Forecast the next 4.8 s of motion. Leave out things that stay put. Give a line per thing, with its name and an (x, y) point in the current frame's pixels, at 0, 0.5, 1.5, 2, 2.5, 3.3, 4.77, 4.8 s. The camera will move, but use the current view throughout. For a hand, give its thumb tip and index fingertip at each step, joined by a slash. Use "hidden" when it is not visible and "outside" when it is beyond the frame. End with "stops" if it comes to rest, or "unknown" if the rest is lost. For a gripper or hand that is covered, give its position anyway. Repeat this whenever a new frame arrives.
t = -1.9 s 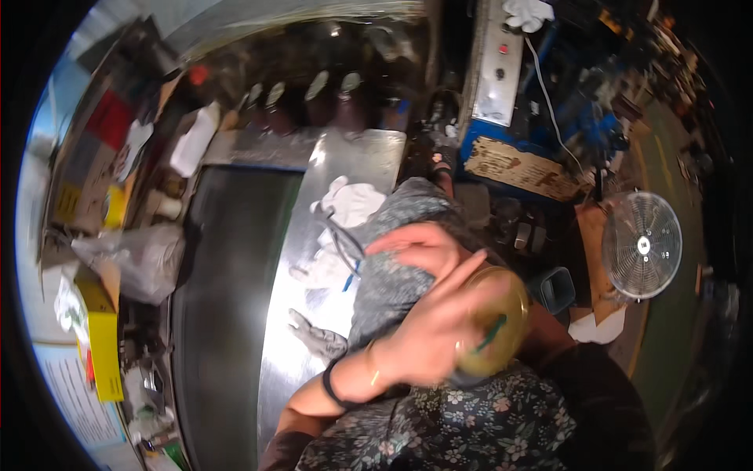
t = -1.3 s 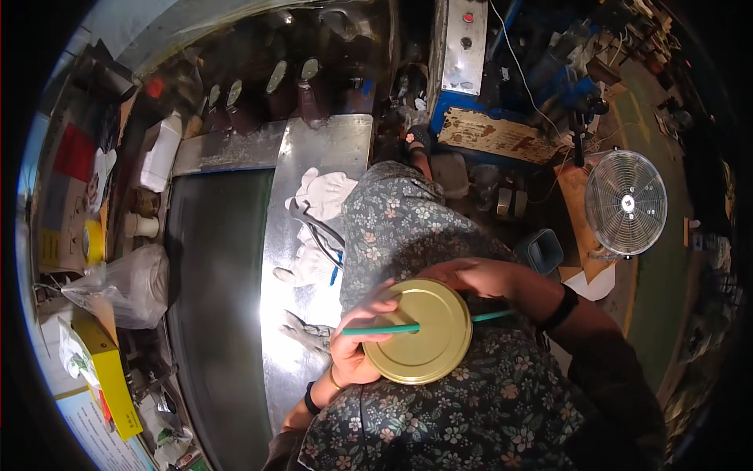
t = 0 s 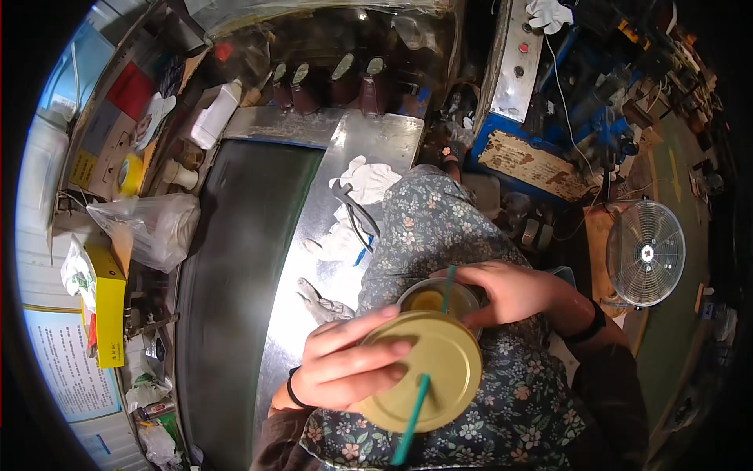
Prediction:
translucent plastic cup: (438, 301) (450, 312) (443, 319) (446, 315) (434, 310) hidden (407, 291) (404, 292)
gold plastic lid: (419, 372) (383, 370) (443, 316) (441, 313) (431, 301) (413, 323) (462, 374) (459, 376)
green straw: (425, 379) (379, 381) (449, 320) (448, 312) (437, 287) (409, 328) (487, 423) (484, 426)
left hand: (397, 376)/(389, 366) (373, 365)/(354, 364) (436, 370)/(424, 280) (434, 346)/(416, 271) (432, 345)/(395, 278) (421, 370)/(387, 325) (441, 444)/(395, 457) (443, 443)/(398, 457)
right hand: (464, 331)/(436, 280) (462, 327)/(434, 277) (473, 350)/(442, 255) (461, 353)/(450, 265) (458, 358)/(450, 264) (419, 365)/(422, 320) (517, 420)/(570, 415) (524, 412)/(575, 392)

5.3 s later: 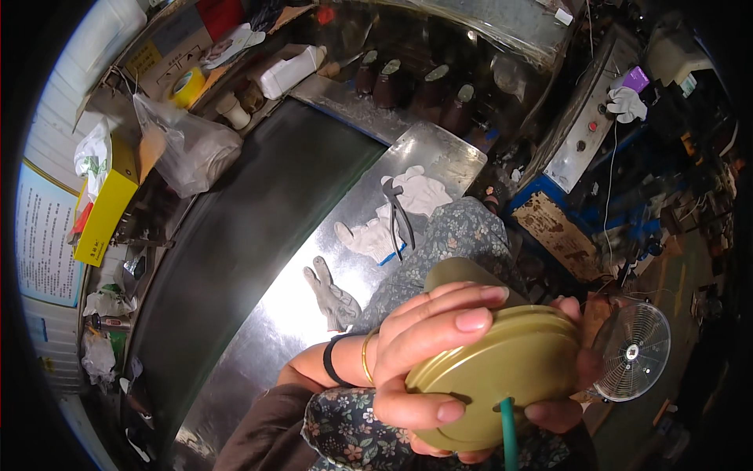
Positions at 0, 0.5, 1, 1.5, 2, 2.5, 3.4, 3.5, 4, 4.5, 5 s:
translucent plastic cup: (473, 288) hidden hidden hidden (446, 265) (446, 284) (461, 333) (464, 334) (466, 329) stops
gold plastic lid: (497, 379) (477, 257) (464, 260) (470, 278) (500, 269) (496, 273) (492, 417) (492, 417) (490, 413) (489, 402) (493, 403)
green straw: (508, 430) (490, 241) (467, 250) (491, 277) (522, 273) (519, 280) (499, 395) (497, 396) (494, 388) (493, 377) (497, 377)
left hand: (443, 449)/(457, 397) (456, 322)/(445, 230) (467, 308)/(442, 231) (473, 313)/(435, 242) (475, 305)/(454, 233) (464, 309)/(444, 242) (416, 360)/(410, 340) (414, 356)/(407, 337) (432, 348)/(416, 337) (431, 342)/(418, 329) unknown
right hand: (472, 454)/(535, 429) (470, 322)/(517, 261) (461, 295)/(491, 251) (482, 280)/(495, 275) (537, 266)/(544, 263) (526, 283)/(542, 277) (516, 470)/(555, 467) outside (481, 465)/(517, 469) (486, 459)/(524, 459) (489, 462)/(524, 462)

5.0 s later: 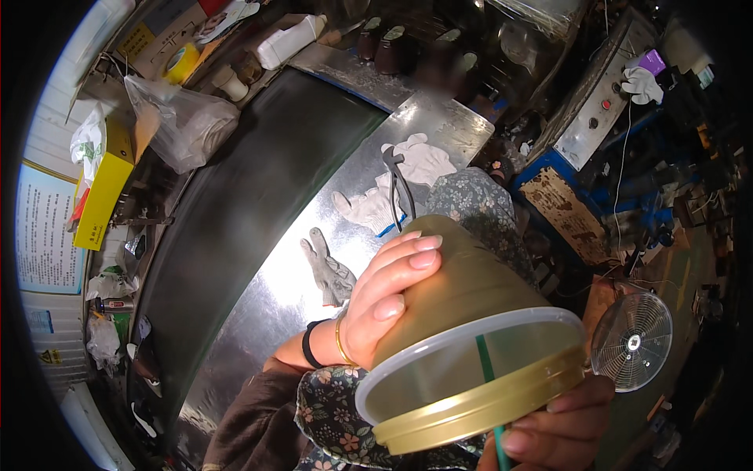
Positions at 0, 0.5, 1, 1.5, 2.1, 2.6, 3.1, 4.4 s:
translucent plastic cup: (460, 310) (461, 309) (463, 308) (470, 290) (472, 280) (462, 288) (393, 204) (365, 216)
gold plastic lid: (482, 406) (482, 406) (484, 403) (541, 328) (564, 309) (523, 304) (434, 231) (364, 187)
green straw: (489, 377) (489, 376) (491, 373) (528, 309) (545, 294) (536, 300) (467, 235) (376, 161)
lemon slice: hidden hidden hidden (435, 263) (431, 260) (438, 264) (384, 223) (359, 223)
right hand: outside outside (474, 469)/outside (544, 357)/(547, 344) (598, 325)/(585, 311) (541, 312)/(558, 303) (454, 236)/(461, 228) (381, 154)/(387, 151)

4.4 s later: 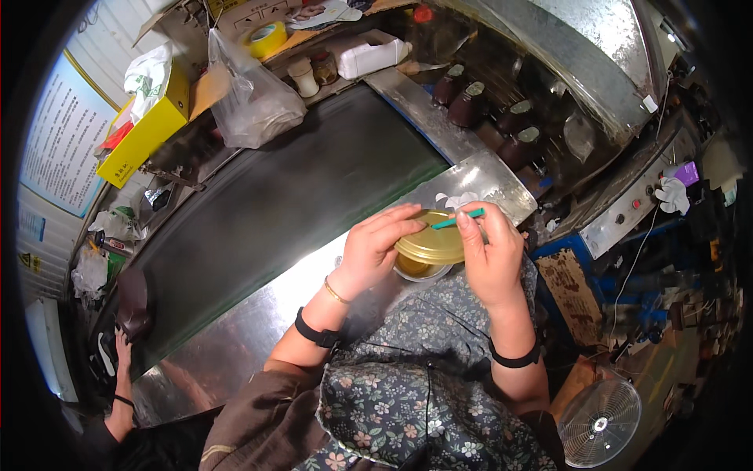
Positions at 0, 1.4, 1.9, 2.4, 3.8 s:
translucent plastic cup: (421, 261) (424, 245) (416, 248) stops
gold plastic lid: (432, 238) (388, 215) (388, 228) (392, 228) (397, 230)
green straw: (453, 221) (439, 252) (432, 261) (436, 250) (423, 258)
left hand: (405, 236)/(422, 224) (426, 287)/(392, 226) (430, 286)/(395, 227) (430, 286)/(396, 228) (426, 284)/(402, 230)
right hand: (460, 218)/(464, 215) (444, 257)/(449, 252) (437, 262)/(441, 258) (440, 259)/(442, 252) (431, 264)/(434, 259)

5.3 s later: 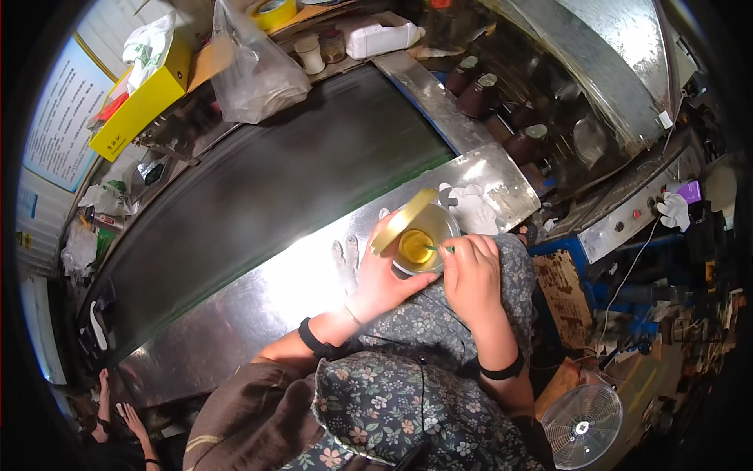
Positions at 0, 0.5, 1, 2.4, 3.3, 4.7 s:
right hand: (446, 254)/(449, 249) (444, 251)/(447, 246) (441, 249)/(445, 245) (462, 249)/(467, 247) (448, 250)/(451, 246) (447, 248)/(451, 244)

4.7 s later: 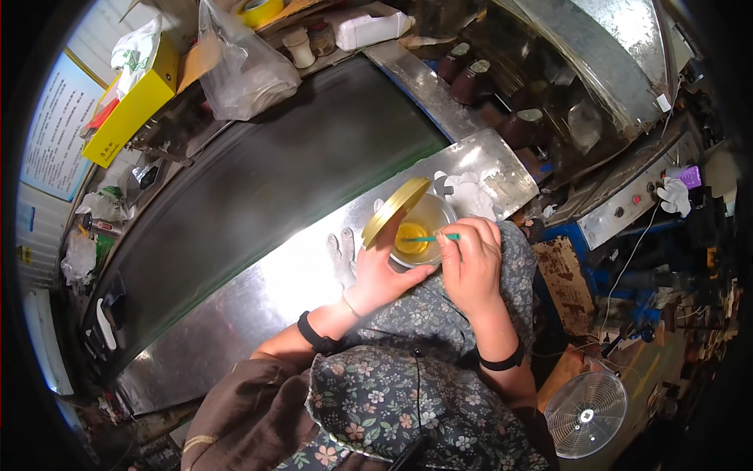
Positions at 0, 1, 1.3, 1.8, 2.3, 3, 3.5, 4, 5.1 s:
translucent plastic cup: (420, 231) (422, 232) (420, 232) (419, 233) (418, 238) (526, 359) (533, 366) (527, 363) (509, 368)
gold plastic lid: (395, 212) (396, 214) (399, 218) (386, 213) (366, 217) (356, 446) (369, 449) (349, 440) (355, 433)
green straw: (432, 239) (435, 235) (432, 236) (436, 245) (433, 268) (497, 413) (516, 408) (514, 403) (503, 400)
lemon slice: (411, 239) (413, 238) (412, 236) (413, 239) (420, 242) (514, 338) (526, 345) (509, 334) (496, 335)
left hand: (429, 269)/(401, 211) (429, 270)/(404, 211) (431, 271)/(404, 212) (425, 273)/(398, 210) (416, 280)/(385, 212) (389, 362)/(462, 316) (400, 378)/(475, 323) (353, 339)/(464, 319) (377, 341)/(478, 279)
right hand: (442, 238)/(446, 234) (442, 240)/(445, 233) (438, 239)/(442, 234) (438, 250)/(444, 242) (405, 287)/(447, 220) (499, 455)/(593, 401) (571, 467)/(624, 442) (499, 461)/(593, 441) (487, 311)/(603, 355)

